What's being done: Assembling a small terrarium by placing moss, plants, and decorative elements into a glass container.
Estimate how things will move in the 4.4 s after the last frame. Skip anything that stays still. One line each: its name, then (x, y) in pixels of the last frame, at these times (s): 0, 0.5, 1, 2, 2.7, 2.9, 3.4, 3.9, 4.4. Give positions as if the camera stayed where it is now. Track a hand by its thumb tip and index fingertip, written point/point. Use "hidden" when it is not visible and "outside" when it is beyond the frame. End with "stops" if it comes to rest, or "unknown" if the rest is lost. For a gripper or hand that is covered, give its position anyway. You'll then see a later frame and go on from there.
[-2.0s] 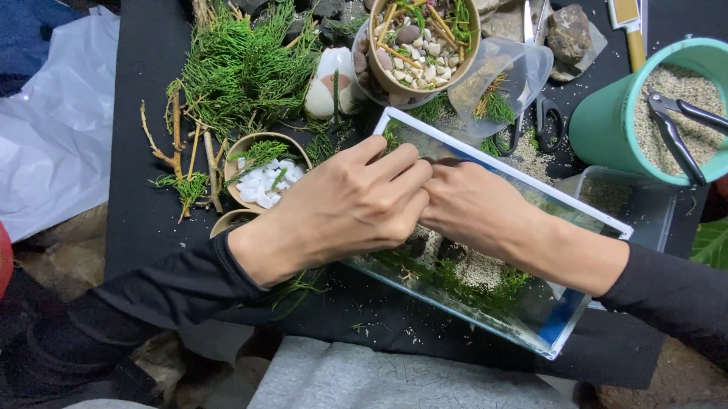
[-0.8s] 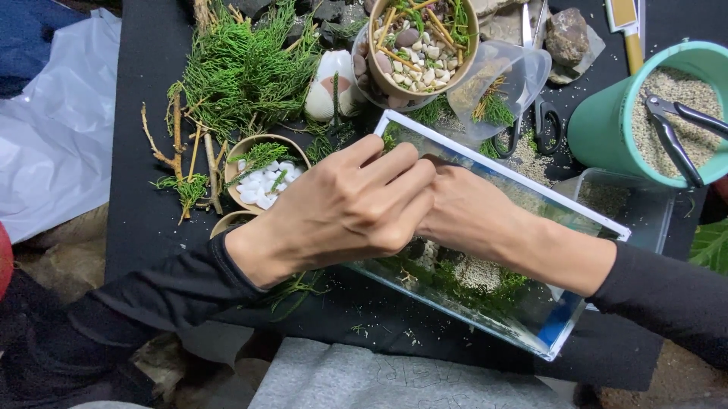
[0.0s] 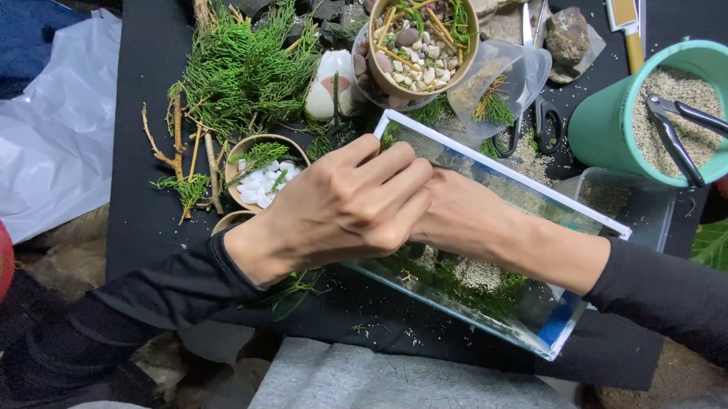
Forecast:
curved metal tweezers: hidden hidden hidden hidden (549, 29) (470, 0) (418, 25) outside (407, 13)
left hand: (421, 184)/(401, 189) (420, 177)/(400, 187) (412, 172)/(391, 193) (416, 169)/(394, 188) (452, 173)/(429, 180) (453, 164)/(448, 161) (452, 161)/(449, 160) (452, 159)/(444, 164) (449, 160)/(444, 165)
right hand: (427, 194)/(414, 206) (421, 196)/(409, 207) (425, 199)/(424, 204) (432, 200)/(442, 211) (543, 44)/(536, 11) (454, 20)/outside (432, 34)/(415, 10) (448, 3)/outside (406, 30)/outside

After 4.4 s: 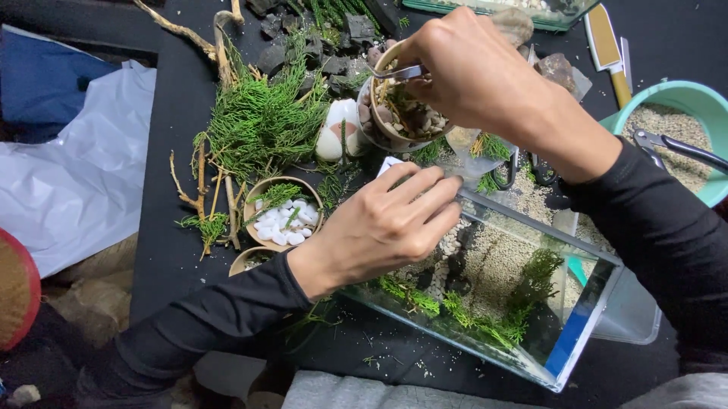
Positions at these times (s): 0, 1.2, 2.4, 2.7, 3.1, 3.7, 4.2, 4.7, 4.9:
curved metal tweezers: (405, 73) (434, 95) (524, 163) (511, 224) (504, 227) (486, 226) (474, 220) (447, 215) hidden
short brown twig: hidden hidden (478, 176) (460, 224) (457, 222) (451, 217) hidden hidden hidden
left hand: (447, 202)/(443, 206) (445, 201)/(443, 203) (466, 219)/(441, 194) (463, 225)/(441, 209) (452, 219)/(437, 209) (446, 210)/(434, 204) (454, 226)/(435, 204) (412, 225)/(417, 233) (407, 236)/(412, 231)
right hand: (405, 87)/(388, 61) (437, 98)/(455, 88) (487, 176)/(493, 168) (475, 233)/(474, 218) (470, 257)/(475, 217) (510, 247)/(493, 211) (508, 251)/(496, 223) (482, 241)/(464, 234) (478, 242)/(460, 235)

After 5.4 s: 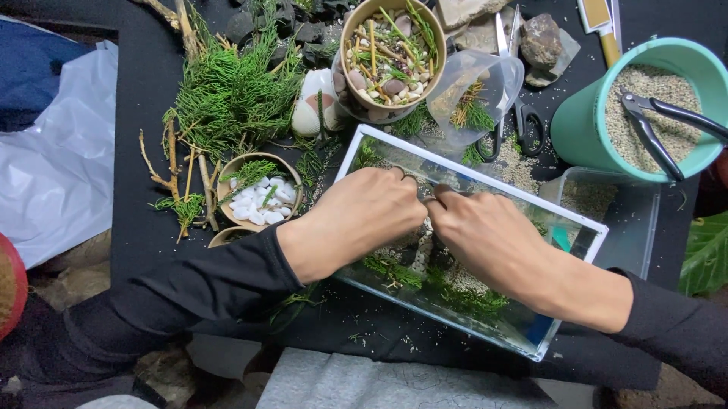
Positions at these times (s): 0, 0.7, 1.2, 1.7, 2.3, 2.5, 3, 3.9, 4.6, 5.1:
left hand: (391, 197)/(391, 206) (390, 201)/(386, 210) (390, 202)/(387, 210) (389, 203)/(386, 212) (386, 203)/(383, 212) (386, 203)/(383, 212) (386, 205)/(383, 214) (386, 204)/(387, 211) (385, 204)/(385, 211) (381, 205)/(378, 213)

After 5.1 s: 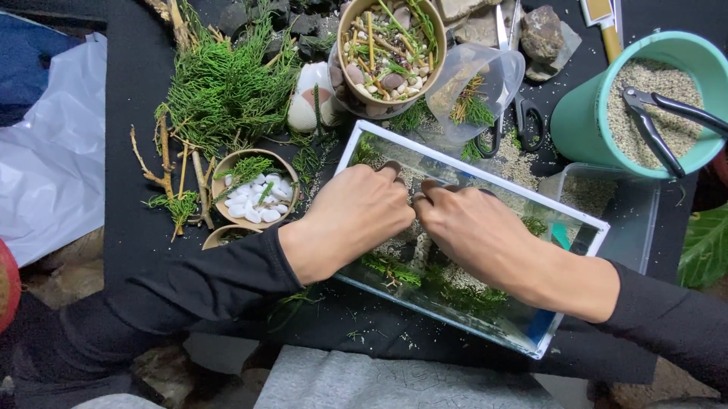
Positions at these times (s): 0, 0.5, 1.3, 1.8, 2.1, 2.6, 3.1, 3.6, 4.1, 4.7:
curved metal tweezers: hidden hidden hidden hidden hidden hidden hidden (579, 110) (416, 24) outside
left hand: (379, 202)/(376, 210) (380, 202)/(375, 209) (375, 207)/(368, 212) (380, 204)/(377, 209) (393, 181)/(416, 170) (394, 165)/(414, 148) (394, 167)/(412, 149) (415, 175)/(433, 154) (434, 179)/(463, 163) (426, 172)/(462, 163)
right hand: (449, 216)/(431, 211) (449, 214)/(434, 212) (462, 224)/(461, 222) (463, 222)/(460, 216) (463, 210)/(436, 187) (423, 203)/(412, 194) (426, 208)/(404, 194) (570, 130)/(543, 88) (416, 49)/(433, 38) (379, 12)/(421, 21)

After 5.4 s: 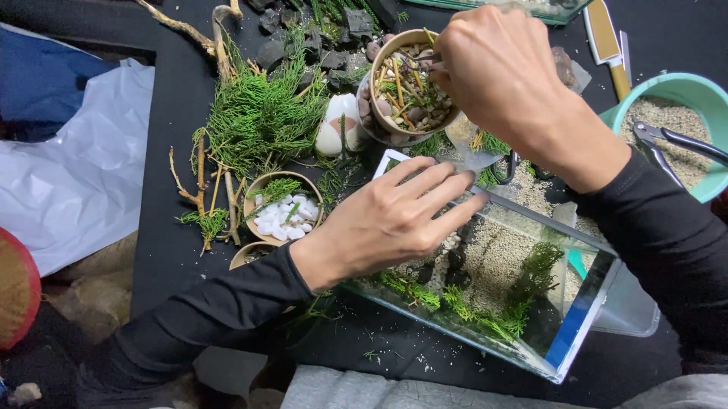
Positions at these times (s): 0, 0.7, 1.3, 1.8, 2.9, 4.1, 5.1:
curved metal tweezers: (435, 62) (435, 40) (511, 102) (514, 185) (519, 221) (455, 211) hidden
short greenish-brown twig: hidden hidden (466, 154) (464, 202) (460, 201) hidden hidden
left hand: (449, 198)/(480, 191) (447, 201)/(482, 192) (461, 204)/(457, 188) (456, 198)/(444, 193) (455, 199)/(448, 188) (410, 214)/(422, 212) (401, 222)/(396, 229)
right hand: (443, 68)/(479, 71) (426, 62)/(434, 51) (478, 152)/(473, 135) (480, 216)/(477, 202) (518, 239)/(495, 200) (485, 242)/(467, 230) (469, 236)/(457, 232)

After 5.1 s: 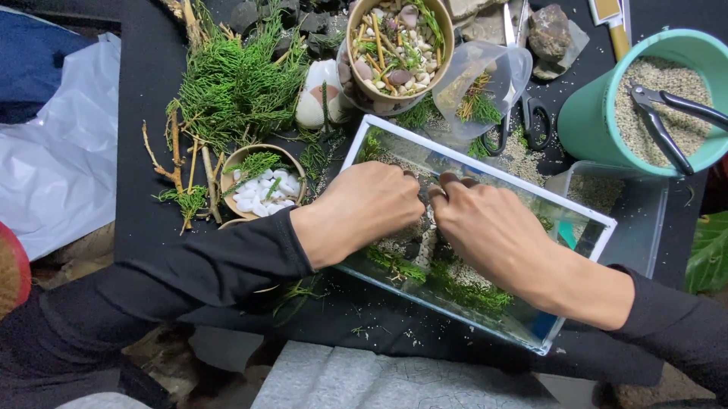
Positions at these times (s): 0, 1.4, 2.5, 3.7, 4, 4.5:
curved metal tweezers: hidden hidden hidden (425, 27) (406, 13) (418, 3)
left hand: (391, 194)/(386, 201) (385, 195)/(379, 205) (383, 195)/(377, 206) (440, 184)/(433, 195) (438, 181)/(430, 197) (439, 178)/(427, 199)
right hand: (461, 207)/(449, 204) (455, 211)/(447, 213) (457, 206)/(448, 210) (439, 36)/(439, 36) (414, 26)/(402, 11) (430, 22)/(455, 7)

